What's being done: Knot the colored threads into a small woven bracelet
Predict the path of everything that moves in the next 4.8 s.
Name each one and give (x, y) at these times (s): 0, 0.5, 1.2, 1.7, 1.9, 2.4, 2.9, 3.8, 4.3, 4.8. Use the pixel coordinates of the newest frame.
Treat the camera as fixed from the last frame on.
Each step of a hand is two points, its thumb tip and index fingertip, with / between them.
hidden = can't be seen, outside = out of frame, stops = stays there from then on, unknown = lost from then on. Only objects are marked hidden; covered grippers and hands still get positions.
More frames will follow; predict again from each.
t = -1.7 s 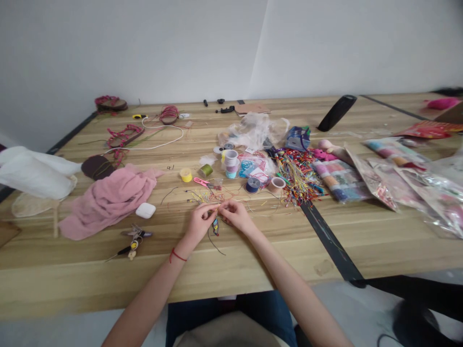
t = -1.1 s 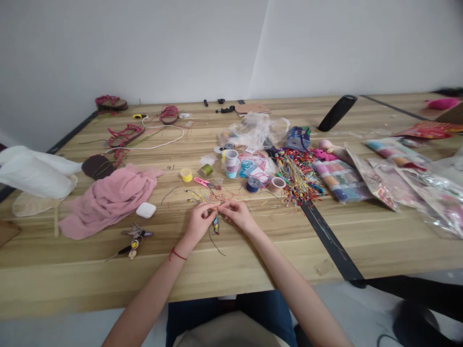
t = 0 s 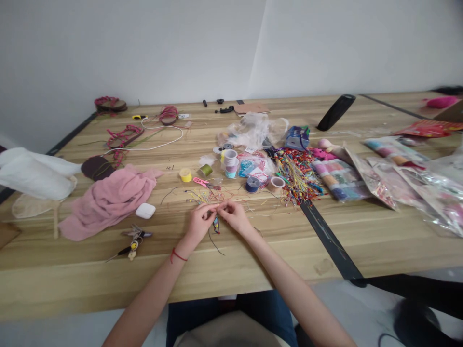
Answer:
right hand: (216, 209)/(217, 210) (217, 208)/(215, 208) (216, 215)/(217, 212) (215, 213)/(217, 210) (215, 212)/(216, 203) (216, 212)/(216, 200) (217, 208)/(219, 199) (217, 213)/(215, 203) (219, 211)/(215, 209) (217, 214)/(214, 214)

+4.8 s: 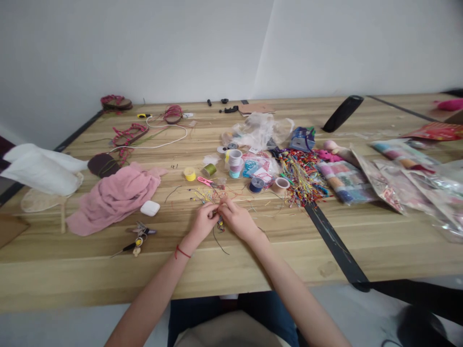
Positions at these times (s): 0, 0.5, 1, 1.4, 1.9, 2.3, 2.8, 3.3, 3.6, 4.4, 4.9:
right hand: (221, 213)/(217, 213) (221, 213)/(219, 212) (220, 211)/(218, 210) (222, 207)/(222, 210) (220, 207)/(222, 211) (220, 206)/(222, 207) (220, 206)/(223, 208) (220, 207)/(229, 202) (220, 210)/(225, 201) (221, 209)/(220, 209) (221, 208)/(221, 211)

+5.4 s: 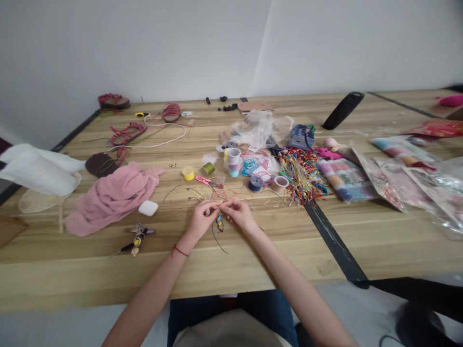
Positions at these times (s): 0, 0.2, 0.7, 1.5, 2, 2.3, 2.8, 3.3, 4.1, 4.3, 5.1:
right hand: (219, 206)/(221, 208) (221, 203)/(221, 206) (221, 202)/(222, 204) (221, 206)/(223, 202) (219, 205)/(222, 203) (220, 205)/(224, 206) (222, 207)/(228, 203) (221, 206)/(231, 202) (222, 209)/(226, 202) stops

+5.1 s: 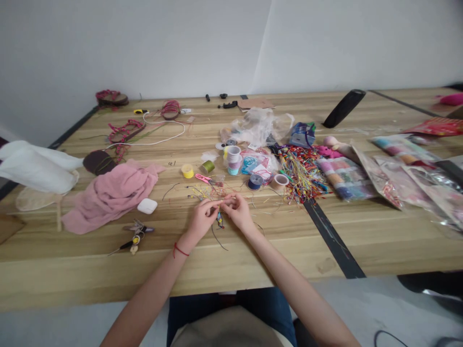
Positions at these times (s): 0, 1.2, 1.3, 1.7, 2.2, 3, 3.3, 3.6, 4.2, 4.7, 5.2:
right hand: (220, 204)/(226, 200) (216, 208)/(216, 204) (217, 208)/(214, 207) (217, 208)/(219, 207) (216, 209)/(222, 202) (218, 206)/(223, 198) (218, 204)/(219, 197) (219, 204)/(217, 202) (218, 204)/(217, 206) stops

